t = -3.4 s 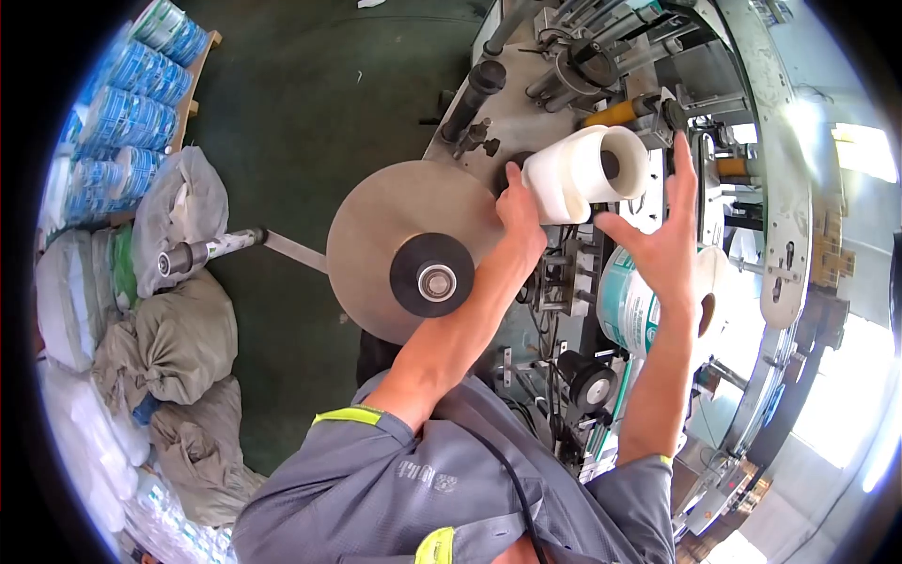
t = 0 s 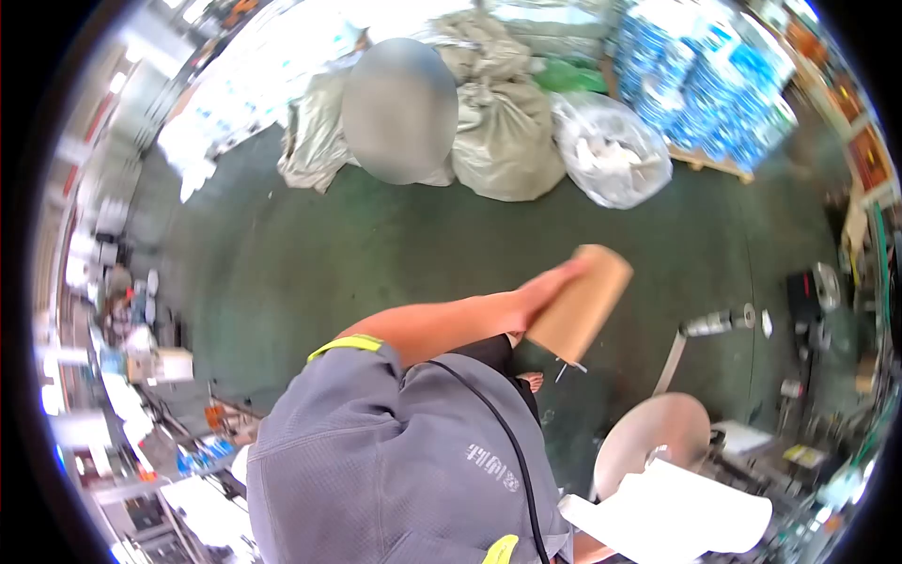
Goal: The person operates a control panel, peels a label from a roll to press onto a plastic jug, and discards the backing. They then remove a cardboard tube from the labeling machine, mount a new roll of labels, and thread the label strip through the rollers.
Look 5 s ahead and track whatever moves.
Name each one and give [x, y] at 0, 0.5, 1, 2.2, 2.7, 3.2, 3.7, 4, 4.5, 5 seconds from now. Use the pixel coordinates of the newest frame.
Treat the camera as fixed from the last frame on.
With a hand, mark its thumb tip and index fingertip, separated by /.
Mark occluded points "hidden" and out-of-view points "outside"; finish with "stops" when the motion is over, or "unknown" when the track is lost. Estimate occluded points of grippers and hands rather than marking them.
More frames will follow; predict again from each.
white roll of backing paper: hidden [649, 270] [622, 146] hidden hidden hidden hidden hidden hidden hidden
brown cardboard tube: [579, 303] [398, 225] [336, 185] [314, 102] [313, 103] [313, 103] hidden hidden hidden hidden
left hand: [584, 270]/[597, 283] [360, 189]/[388, 193] [311, 146]/[329, 154] [296, 107]/[297, 109] [273, 249]/[282, 255] [235, 315]/[238, 316] [155, 412]/[158, 423] [159, 416]/[164, 425] [150, 475]/[153, 483] [151, 480]/[149, 480]

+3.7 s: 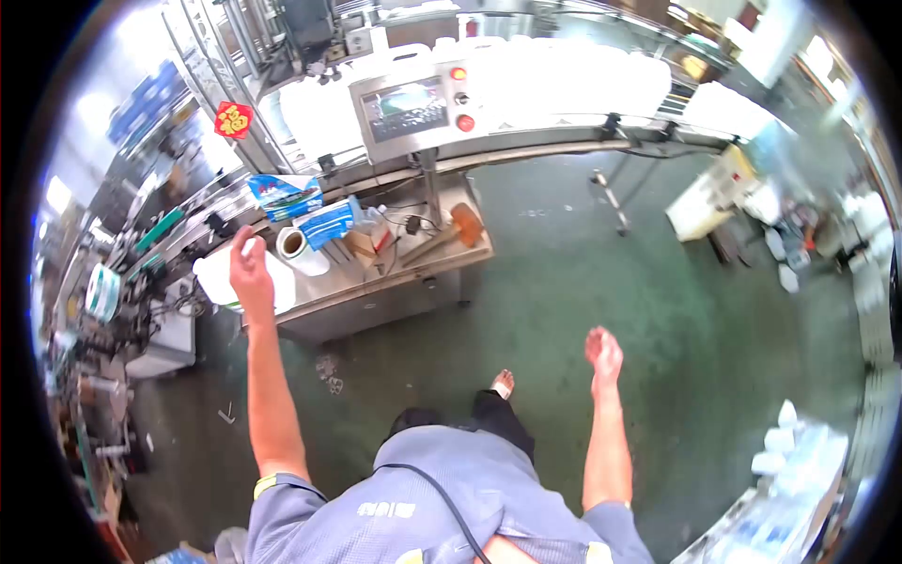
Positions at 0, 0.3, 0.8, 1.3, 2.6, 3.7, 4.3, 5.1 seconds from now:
white plastic jug: hidden hidden hidden hidden hidden [252, 151] [239, 142] [232, 133]
left hand: [258, 245]/[248, 233] [278, 233]/[266, 231] [260, 109]/[220, 130] [243, 117]/[216, 128] [246, 118]/[213, 135] [300, 501]/[307, 502] [181, 400]/[187, 404] [165, 340]/[168, 347]
right hand: [605, 334]/[596, 329] [574, 132]/[561, 133] [511, 83]/[510, 99] [496, 77]/[486, 95] [452, 108]/[452, 115] [223, 118]/[224, 110] [225, 117]/[244, 100] [230, 112]/[236, 106]

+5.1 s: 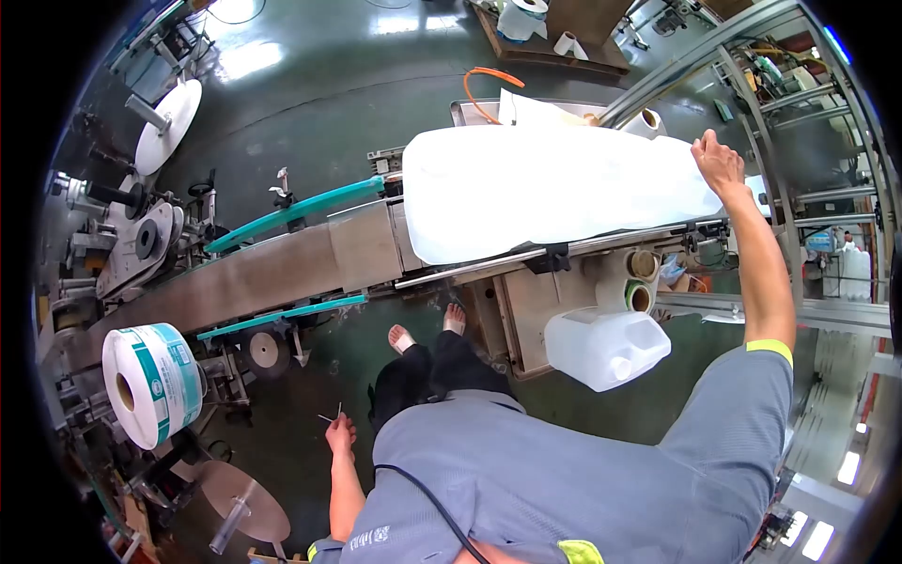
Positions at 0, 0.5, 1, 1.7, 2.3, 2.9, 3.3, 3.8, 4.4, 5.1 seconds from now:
teal and white label roll: [152, 384] [152, 384] [152, 384] [152, 384] [152, 384] [152, 384] [152, 384] [145, 384] [157, 517] [222, 519]
white plastic jug: [613, 180] [632, 178] [634, 180] [631, 182] hidden hidden hidden hidden hidden hidden
white plastic jug: [472, 195] [472, 195] [472, 195] [472, 195] [447, 207] [446, 218] [361, 300] hidden hidden hidden
left hand: [342, 412]/[348, 418] [345, 415]/[352, 423] [344, 419]/[351, 424] [341, 416]/[348, 421] [352, 433]/[360, 438] [348, 431]/[359, 435] [230, 462]/[226, 456] [158, 415]/[165, 402] [185, 560]/[177, 547] [245, 542]/[240, 529]
right hand: [695, 141]/[707, 144] [625, 133]/[639, 113] [589, 141]/[612, 131] [596, 130]/[612, 127] [450, 155]/[453, 117] [440, 127]/[449, 114] [310, 241]/[313, 222] [125, 344]/[130, 341] [143, 455]/[146, 449] [198, 484]/[203, 482]

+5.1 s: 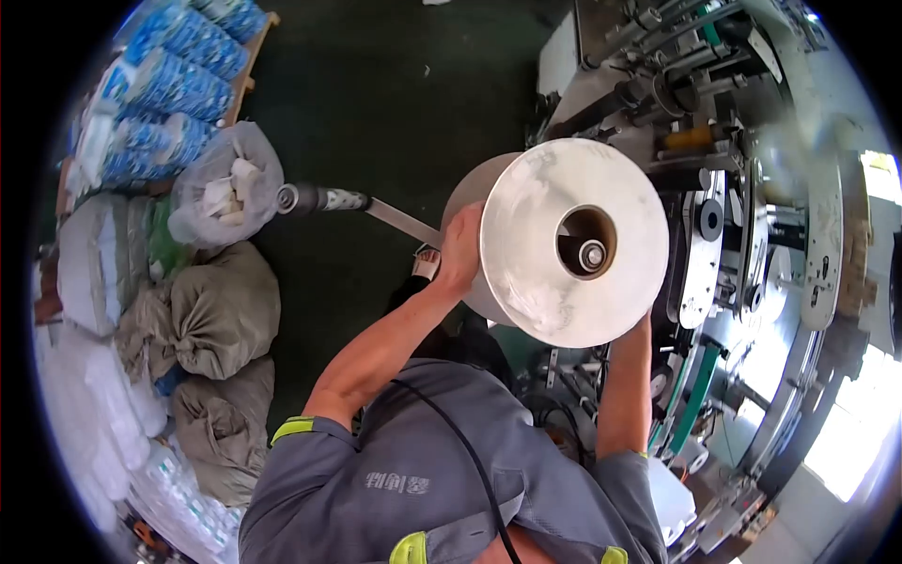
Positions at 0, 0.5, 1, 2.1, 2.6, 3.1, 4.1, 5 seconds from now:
black locking collar: [709, 219] [709, 219] [733, 215] [607, 268] [604, 264] [596, 260] [600, 264] [606, 273]
teal and white label roll: [572, 243] [559, 250] [568, 255] [605, 308] [608, 289] [622, 299] [610, 291] [596, 292]
left hand: [478, 209]/[498, 210] [474, 192]/[476, 184] [507, 226]/[498, 192] [592, 303]/[610, 230] [588, 298]/[612, 230] [585, 292]/[599, 225] [577, 294]/[616, 230] [572, 293]/[640, 249]
right hand: [634, 254]/[615, 238] [636, 267]/[638, 255] [715, 214]/[742, 215] [672, 262]/[674, 233] [604, 318]/[616, 280] [578, 340]/[635, 299] [570, 328]/[624, 292] [544, 337]/[623, 303]

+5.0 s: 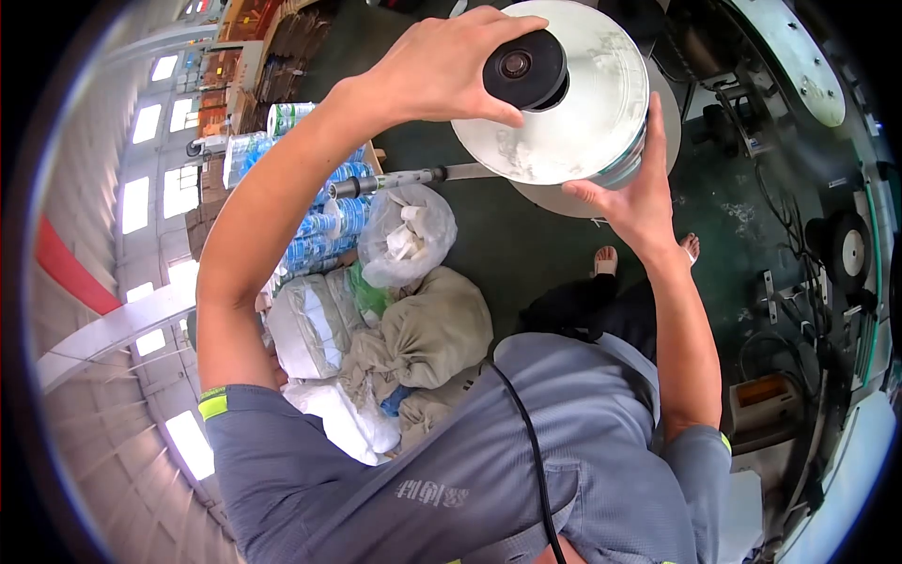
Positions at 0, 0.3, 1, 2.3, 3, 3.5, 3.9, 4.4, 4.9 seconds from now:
black locking collar: [523, 68] [538, 74] [545, 73] [499, 84] [511, 85] [509, 83] [509, 85] [530, 75] [530, 75]
teal and white label roll: [557, 96] [567, 97] [606, 93] [515, 129] [518, 125] [504, 132] [529, 125] [528, 109] [557, 103]
left hand: [511, 113]/[539, 19] [532, 126]/[555, 39] [533, 124]/[546, 31] [495, 140]/[449, 120] [490, 144]/[452, 126] [478, 151]/[444, 130] [454, 87]/[464, 63] [385, 76]/[425, 50] [427, 28]/[480, 11]
right hand: [566, 188]/[652, 97] [572, 189]/[660, 98] [590, 175]/[661, 77] [532, 98]/[465, 67] [522, 126]/[495, 52] [517, 117]/[495, 50] [522, 119]/[493, 55] [638, 47]/outside [676, 56]/[670, 37]

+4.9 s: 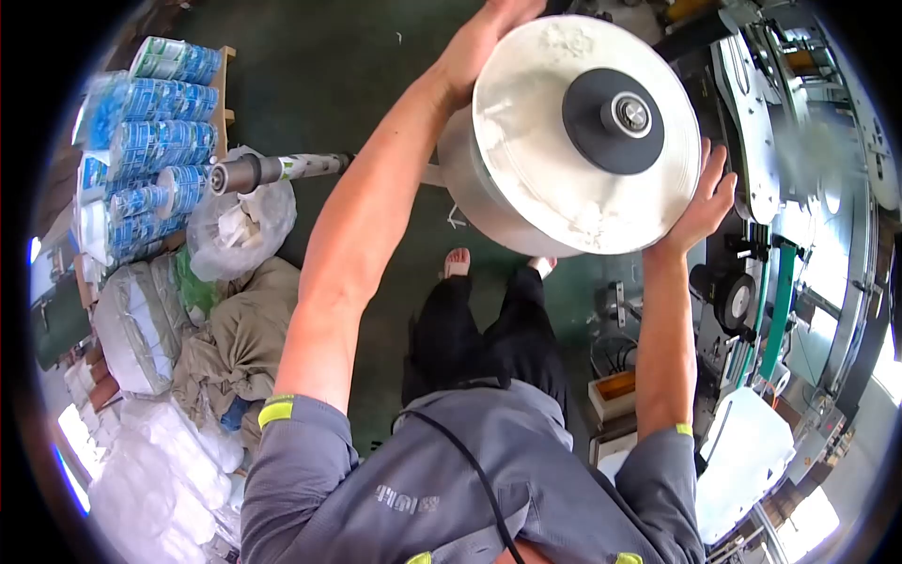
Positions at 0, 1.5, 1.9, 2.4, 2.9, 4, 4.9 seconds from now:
teal and white label roll: [575, 138] [494, 167] [533, 157] [579, 141] [585, 154] [584, 155] [604, 160]
left hand: outside [577, 253]/[465, 160] [543, 268]/[450, 183] [521, 210]/[488, 142] [553, 276]/[510, 220] [577, 346]/[592, 343] [612, 306]/[620, 287]
right hand: [732, 176]/[711, 138] [569, 127]/[653, 98] [730, 165]/[723, 145] [591, 262]/[628, 231] [567, 264]/[617, 250] [636, 305]/[645, 299] [635, 314]/[654, 313]

